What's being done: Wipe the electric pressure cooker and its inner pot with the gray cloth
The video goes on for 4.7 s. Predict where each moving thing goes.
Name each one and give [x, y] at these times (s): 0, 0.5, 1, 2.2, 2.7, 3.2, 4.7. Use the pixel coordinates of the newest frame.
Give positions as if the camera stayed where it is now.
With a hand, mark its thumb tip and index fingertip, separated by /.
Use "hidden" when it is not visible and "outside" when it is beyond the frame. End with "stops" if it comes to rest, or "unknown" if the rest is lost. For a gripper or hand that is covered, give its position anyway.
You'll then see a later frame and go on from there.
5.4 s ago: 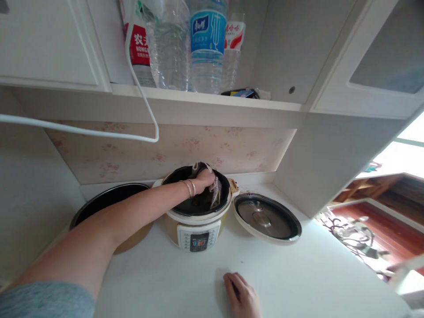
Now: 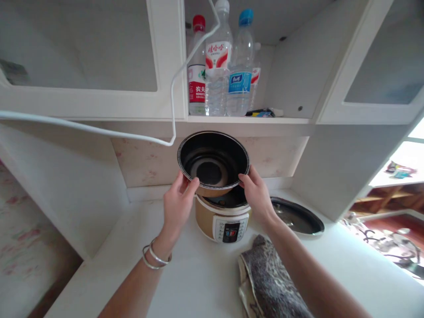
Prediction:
black and gold inner pot: [213, 163] [226, 182] [225, 188] [226, 188] [226, 188] [226, 188] hidden
white and brown cooker lid: [297, 218] [297, 218] [297, 218] hidden hidden hidden [225, 186]
left hand: [198, 179]/[194, 170] [213, 190]/[212, 188] [210, 198]/[207, 191] [191, 195]/[198, 180] stops

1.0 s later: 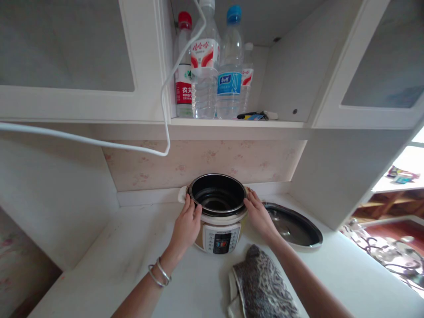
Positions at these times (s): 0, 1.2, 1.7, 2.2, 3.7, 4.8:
white and brown cooker lid: [293, 225] hidden hidden hidden [217, 193] [217, 192]
left hand: [199, 206]/[197, 197] [181, 202]/[189, 186] stops

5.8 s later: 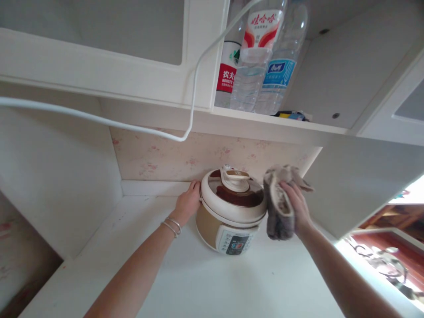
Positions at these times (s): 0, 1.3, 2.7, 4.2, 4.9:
gray patterned cloth: [280, 201] [239, 204] [231, 169] [243, 168] [222, 198]
left hand: [195, 197]/[202, 185] [192, 201]/[196, 184] [227, 151]/[226, 153] [240, 165]/[240, 165] [238, 211]/[239, 195]
right hand: [276, 189]/[269, 180] [208, 204]/[209, 188] [269, 269]/[264, 269] [268, 269]/[262, 268] [267, 270]/[261, 269]

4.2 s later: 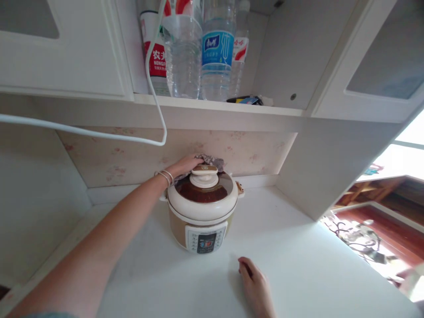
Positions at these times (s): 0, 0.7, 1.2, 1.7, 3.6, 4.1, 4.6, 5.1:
gray patterned cloth: [211, 163] [182, 199] [225, 220] [213, 228] [311, 294] [303, 291] [296, 289] [272, 290]
white and brown cooker lid: [203, 189] [203, 189] [203, 189] [203, 189] [202, 188] [227, 182] [254, 180] [251, 183]
gold and white pressure cooker body: [201, 226] [201, 226] [201, 226] [201, 226] [199, 230] [225, 214] [250, 212] [244, 212]
left hand: [205, 159]/[208, 160] [198, 210]/[201, 192] [247, 243]/[250, 232] [221, 243]/[234, 230] [175, 223]/[175, 208] [206, 213]/[202, 202] [230, 221]/[228, 208] [154, 278]/[154, 282]
right hand: [241, 263]/[237, 262] [239, 264]/[235, 263] [241, 265]/[235, 264] [240, 265]/[235, 264] [288, 298]/[279, 275] unknown

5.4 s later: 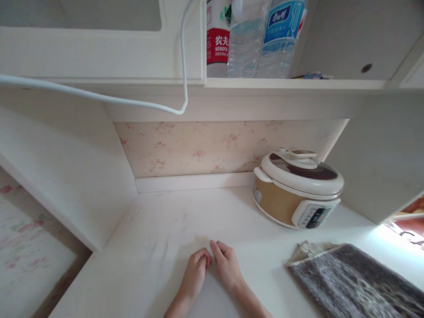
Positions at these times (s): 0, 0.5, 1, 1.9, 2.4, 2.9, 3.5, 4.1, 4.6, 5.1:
left hand: [207, 259]/[207, 264] [211, 252]/[213, 261] [210, 252]/[212, 261] [211, 252]/[214, 261] [211, 251]/[214, 261] [211, 252]/[215, 261] [211, 252]/[219, 257] stops

